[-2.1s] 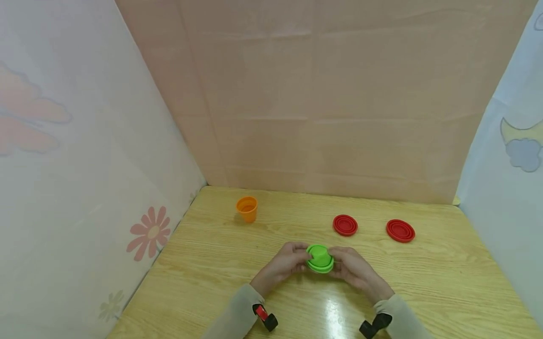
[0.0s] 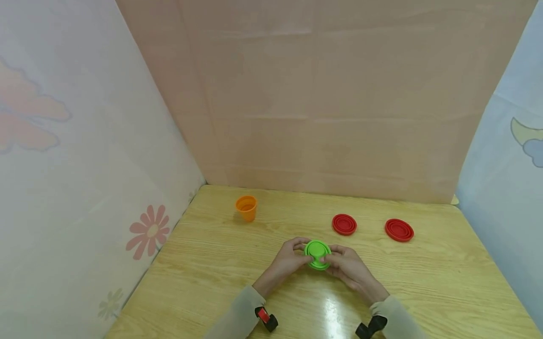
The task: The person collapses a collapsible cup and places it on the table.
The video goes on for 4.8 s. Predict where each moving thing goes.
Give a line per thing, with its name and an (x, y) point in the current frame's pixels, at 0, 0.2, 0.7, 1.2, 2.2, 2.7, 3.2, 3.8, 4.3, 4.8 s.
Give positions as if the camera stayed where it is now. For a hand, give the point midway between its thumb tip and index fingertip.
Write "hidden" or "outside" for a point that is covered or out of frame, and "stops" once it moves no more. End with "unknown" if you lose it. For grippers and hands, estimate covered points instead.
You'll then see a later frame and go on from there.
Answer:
right hand: (325, 257) (325, 258) (326, 256) (325, 260) (326, 257) (325, 260) (329, 252) (333, 253) (330, 252) (335, 249)

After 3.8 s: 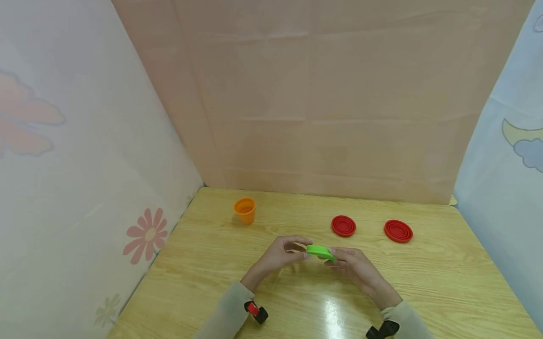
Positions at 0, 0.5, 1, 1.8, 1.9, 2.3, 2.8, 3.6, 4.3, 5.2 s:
green collapsible cup: (320, 252) (319, 253) (317, 253) (317, 259) (317, 258) (316, 259) (315, 260) (302, 240) (291, 223) (292, 222)
left hand: (315, 253) (314, 252) (313, 252) (313, 256) (312, 256) (311, 256) (310, 257) (297, 239) (286, 221) (287, 220)
right hand: (333, 255) (329, 254) (335, 251) (334, 261) (334, 261) (334, 261) (333, 262) (316, 242) (305, 224) (306, 221)

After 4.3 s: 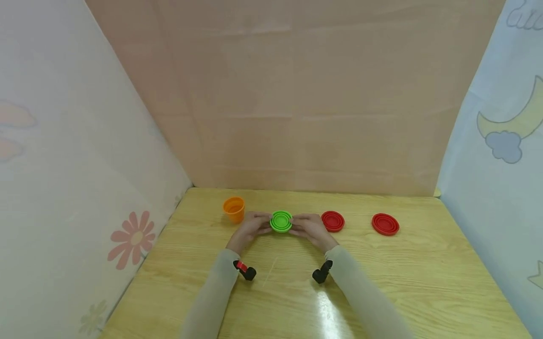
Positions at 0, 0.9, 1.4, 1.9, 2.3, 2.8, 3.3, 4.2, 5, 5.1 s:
orange collapsible cup: (234, 209) (234, 209) (234, 209) (234, 209) (234, 209) (234, 209) (235, 209) (237, 210) (264, 217) (269, 219)
left hand: (276, 219) (277, 218) (275, 221) (271, 224) (252, 235) (229, 219) (232, 210) (238, 212) (265, 220) (270, 221)
right hand: (294, 222) (295, 218) (294, 220) (296, 214) (277, 212) (255, 212) (244, 212) (243, 212) (270, 221) (275, 222)

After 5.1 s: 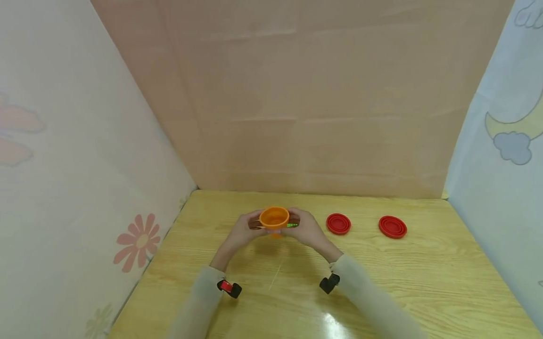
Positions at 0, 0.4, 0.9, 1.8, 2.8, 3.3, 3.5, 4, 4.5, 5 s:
orange collapsible cup: (275, 221) (292, 228) (305, 243) (311, 245) (309, 254) (312, 257) (313, 257) (312, 251) stops
left hand: (276, 224) (294, 231) (307, 244) (313, 247) (310, 251) stops
right hand: (281, 224) (300, 232) (313, 246) (320, 249) (321, 245) (323, 252) (323, 255) (325, 248) stops

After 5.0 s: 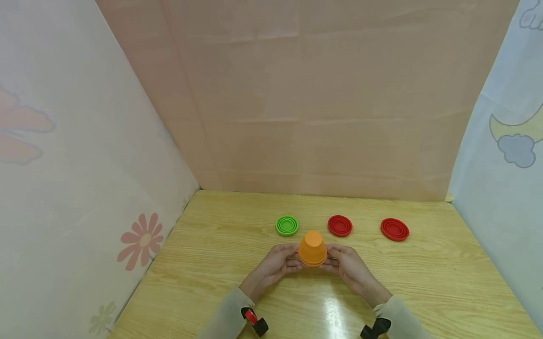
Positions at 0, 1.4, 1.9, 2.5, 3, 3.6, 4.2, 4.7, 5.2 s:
orange collapsible cup: (312, 249) (308, 259) (311, 253) (311, 256) (305, 256) (310, 254) stops
right hand: (327, 251) (321, 258) (324, 254) (321, 255) (318, 264) (320, 261) (321, 260) (319, 262) (324, 254)

